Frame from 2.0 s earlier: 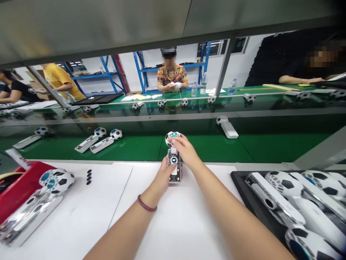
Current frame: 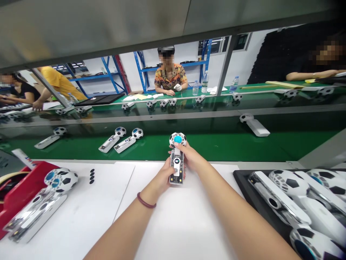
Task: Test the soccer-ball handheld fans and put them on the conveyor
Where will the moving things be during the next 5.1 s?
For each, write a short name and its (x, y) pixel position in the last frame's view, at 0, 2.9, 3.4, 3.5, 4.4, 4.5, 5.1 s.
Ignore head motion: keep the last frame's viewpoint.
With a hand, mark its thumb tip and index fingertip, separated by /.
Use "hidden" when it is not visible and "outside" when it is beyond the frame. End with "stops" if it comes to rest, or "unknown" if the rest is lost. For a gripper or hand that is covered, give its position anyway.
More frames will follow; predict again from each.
soccer-ball handheld fan: (177, 158) hidden hidden (214, 132) stops
soccer-ball handheld fan: (129, 140) (158, 137) (164, 133) (152, 141) (170, 155) (170, 156) (167, 155)
soccer-ball handheld fan: (112, 139) (144, 137) (148, 128) (144, 135) (154, 155) stops
left hand: (179, 169)/(179, 157) (158, 146)/(152, 146) (172, 155)/(151, 124) (153, 145)/(134, 120) (161, 163)/(161, 153) (159, 160)/(161, 156) (161, 164)/(160, 152)

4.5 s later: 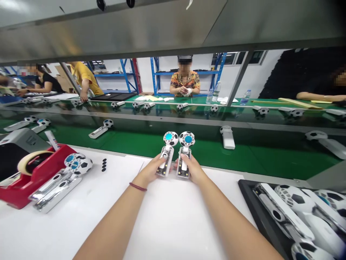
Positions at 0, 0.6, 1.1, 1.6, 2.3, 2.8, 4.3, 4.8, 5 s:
soccer-ball handheld fan: (185, 154) (183, 152) (183, 154) (183, 154) (184, 154) (183, 155) hidden hidden (225, 132)
soccer-ball handheld fan: (168, 153) (167, 153) (167, 153) (167, 153) (168, 153) (168, 153) hidden hidden (172, 133)
right hand: (181, 154)/(182, 154) (180, 162)/(181, 151) (179, 161)/(180, 151) (179, 161)/(181, 151) (180, 164)/(182, 151) (180, 165)/(182, 151) unknown

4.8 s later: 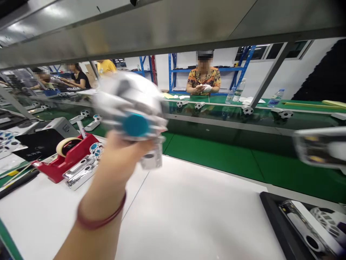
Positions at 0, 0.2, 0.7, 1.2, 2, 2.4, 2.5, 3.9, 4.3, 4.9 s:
soccer-ball handheld fan: hidden (256, 136) (244, 147) stops
soccer-ball handheld fan: hidden (193, 131) (202, 133) stops
soccer-ball handheld fan: (148, 126) (148, 126) (165, 128) (187, 135) (195, 161) (195, 162) (196, 162) (197, 166) stops
left hand: (175, 137)/(166, 115) (198, 134)/(193, 122) (172, 130)/(167, 126) (183, 147)/(181, 146) (203, 170)/(201, 161) (204, 171)/(205, 163) (204, 170)/(205, 164) (201, 177)/(202, 164) (201, 180)/(202, 170) (202, 180)/(203, 167)

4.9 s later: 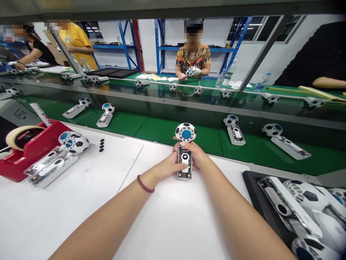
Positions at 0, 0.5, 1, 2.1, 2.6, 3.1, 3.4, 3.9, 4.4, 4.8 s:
soccer-ball handheld fan: (185, 152) (185, 152) (186, 153) (186, 144) (210, 128) (240, 108) (214, 128) (262, 132) stops
soccer-ball handheld fan: (105, 115) (105, 115) (105, 115) (105, 115) (105, 115) (105, 115) (105, 115) (160, 121) (199, 142) (210, 144)
left hand: (190, 166)/(192, 153) (189, 166)/(190, 152) (190, 167)/(192, 155) (184, 162)/(188, 145) (174, 143)/(187, 152) (171, 142)/(180, 145) (163, 135)/(165, 130) (166, 129)/(162, 130) (197, 156)/(184, 146) (198, 156)/(189, 145)
right hand: (180, 143)/(175, 139) (181, 143)/(175, 139) (181, 146)/(177, 147) (178, 142)/(180, 139) unknown

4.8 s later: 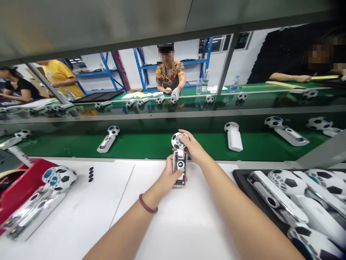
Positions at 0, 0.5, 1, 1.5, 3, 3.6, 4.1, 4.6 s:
soccer-ball handheld fan: (180, 160) (181, 159) (181, 160) (179, 159) (177, 158) (195, 137) (214, 116) (199, 129)
soccer-ball handheld fan: (108, 139) (108, 139) (108, 139) (108, 139) (108, 139) (144, 139) (155, 138) (165, 139)
left hand: (186, 167)/(177, 157) (185, 168)/(177, 157) (183, 167)/(176, 154) (183, 166)/(177, 155) (180, 167)/(177, 153) (145, 147)/(146, 143) (158, 145)/(154, 144) (165, 144)/(167, 147)
right hand: (178, 135)/(178, 131) (179, 136)/(179, 132) (178, 150)/(171, 150) (177, 149)/(171, 153) (174, 148)/(172, 150) unknown

